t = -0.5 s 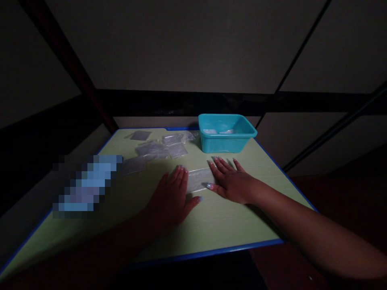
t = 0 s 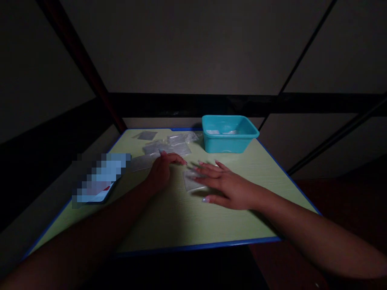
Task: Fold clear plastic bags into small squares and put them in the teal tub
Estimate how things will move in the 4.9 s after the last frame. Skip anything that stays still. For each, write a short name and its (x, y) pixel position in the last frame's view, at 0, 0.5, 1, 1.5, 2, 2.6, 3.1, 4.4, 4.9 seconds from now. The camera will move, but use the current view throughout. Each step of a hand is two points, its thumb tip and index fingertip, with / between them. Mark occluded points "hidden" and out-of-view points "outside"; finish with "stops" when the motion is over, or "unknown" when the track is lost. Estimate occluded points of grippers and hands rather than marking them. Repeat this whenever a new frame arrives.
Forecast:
clear plastic bag: (197, 179) (198, 178) (198, 172) (197, 169) (196, 166) (192, 172) (188, 173) (185, 172) (180, 174)
left hand: (164, 149)/(185, 166) (173, 153)/(191, 171) (193, 169)/(196, 169) (191, 167)/(190, 175) (185, 159)/(183, 167) (183, 162)/(181, 170) (176, 166)/(177, 157) (182, 161)/(181, 156) (176, 170)/(179, 160)
right hand: (204, 200)/(193, 178) (201, 214)/(188, 195) (203, 195)/(191, 187) (209, 174)/(199, 174) (215, 160)/(207, 168) (209, 172)/(204, 159) (198, 199)/(192, 170) (184, 192)/(189, 165) (181, 207)/(182, 171)

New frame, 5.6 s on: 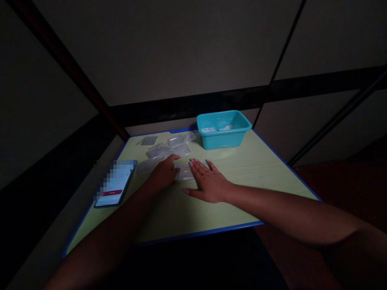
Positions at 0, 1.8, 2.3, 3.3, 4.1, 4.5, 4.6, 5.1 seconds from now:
clear plastic bag: (184, 172) (190, 174) (195, 173) (200, 169) (199, 171) stops
left hand: (178, 169)/(181, 159) (187, 167)/(176, 151) (190, 168)/(183, 152) (199, 174)/(194, 153) (200, 174)/(202, 164) (197, 176)/(202, 167) (198, 176)/(202, 169) (198, 178)/(202, 166)
right hand: (185, 193)/(190, 164) (186, 194)/(186, 169) (194, 191)/(196, 164) (207, 166)/(193, 165) (205, 169)/(203, 173) (206, 168)/(207, 170) (205, 169)/(204, 168) (195, 192)/(200, 166)

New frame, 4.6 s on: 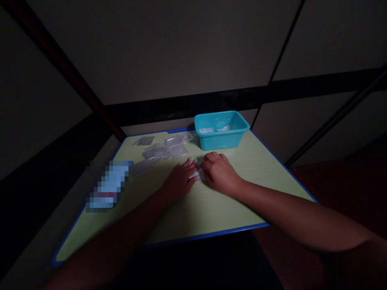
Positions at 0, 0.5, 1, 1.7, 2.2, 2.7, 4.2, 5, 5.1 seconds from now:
left hand: (195, 178)/(199, 170) (195, 180)/(199, 167) (191, 174)/(193, 174) (191, 176)/(192, 169) (197, 182)/(196, 184) (188, 175)/(190, 170) (193, 178)/(193, 179) stops
right hand: (202, 170)/(201, 169) (192, 194)/(197, 168) (192, 196)/(196, 168) stops

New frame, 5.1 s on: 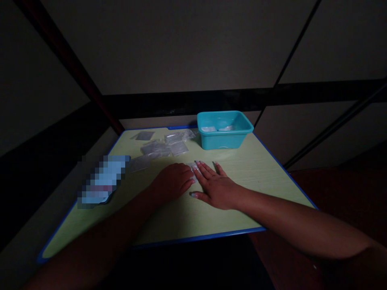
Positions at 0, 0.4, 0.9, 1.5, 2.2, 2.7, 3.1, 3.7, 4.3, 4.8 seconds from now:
clear plastic bag: (193, 172) (192, 172) (193, 172) (192, 172) (191, 171) (190, 171) (194, 175) (198, 169) (199, 169) (195, 184)
left hand: (193, 180)/(191, 179) (189, 176)/(190, 171) (190, 175)/(191, 163) (190, 175)/(190, 162) (192, 177)/(189, 162) (191, 176)/(189, 161) (190, 173)/(191, 168) (193, 186)/(201, 173) (193, 186)/(200, 173) (198, 189)/(201, 182)

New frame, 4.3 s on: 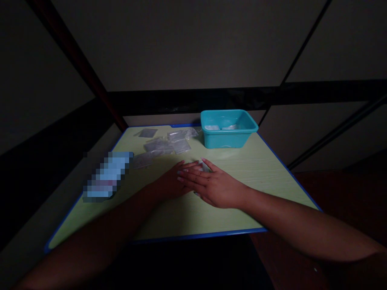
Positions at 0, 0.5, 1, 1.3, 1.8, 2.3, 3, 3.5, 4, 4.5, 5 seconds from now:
clear plastic bag: (201, 168) (197, 182) (195, 171) (194, 170) (197, 170) stops
left hand: (195, 185)/(202, 172) (200, 188)/(203, 180) (192, 171)/(194, 169) (189, 172)/(192, 163) (191, 170)/(196, 161) (198, 187)/(201, 163) (198, 184)/(200, 163) (194, 173)/(196, 165) (197, 178)/(201, 173) (198, 179)/(201, 169) (198, 179)/(201, 169)
right hand: (196, 192)/(177, 181) (194, 196)/(192, 165) (195, 196)/(196, 166) (195, 196)/(194, 167) (196, 196)/(191, 172) stops

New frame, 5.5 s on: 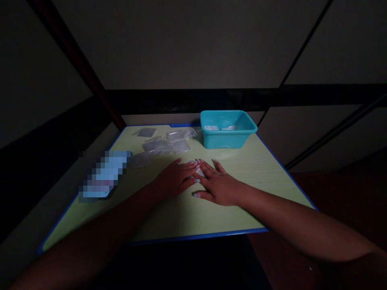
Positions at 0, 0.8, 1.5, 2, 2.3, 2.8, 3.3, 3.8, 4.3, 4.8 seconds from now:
clear plastic bag: (198, 171) (198, 171) (195, 169) (195, 169) (196, 170) (195, 171) (194, 169) (190, 169) (191, 173) (192, 168)
left hand: (197, 179)/(201, 169) (197, 180)/(200, 169) (192, 175)/(192, 163) (188, 173)/(191, 162) (188, 173)/(190, 163) (187, 173)/(190, 161) (182, 162)/(188, 153) (184, 160)/(189, 151) (190, 164)/(197, 158) (187, 160)/(192, 152)

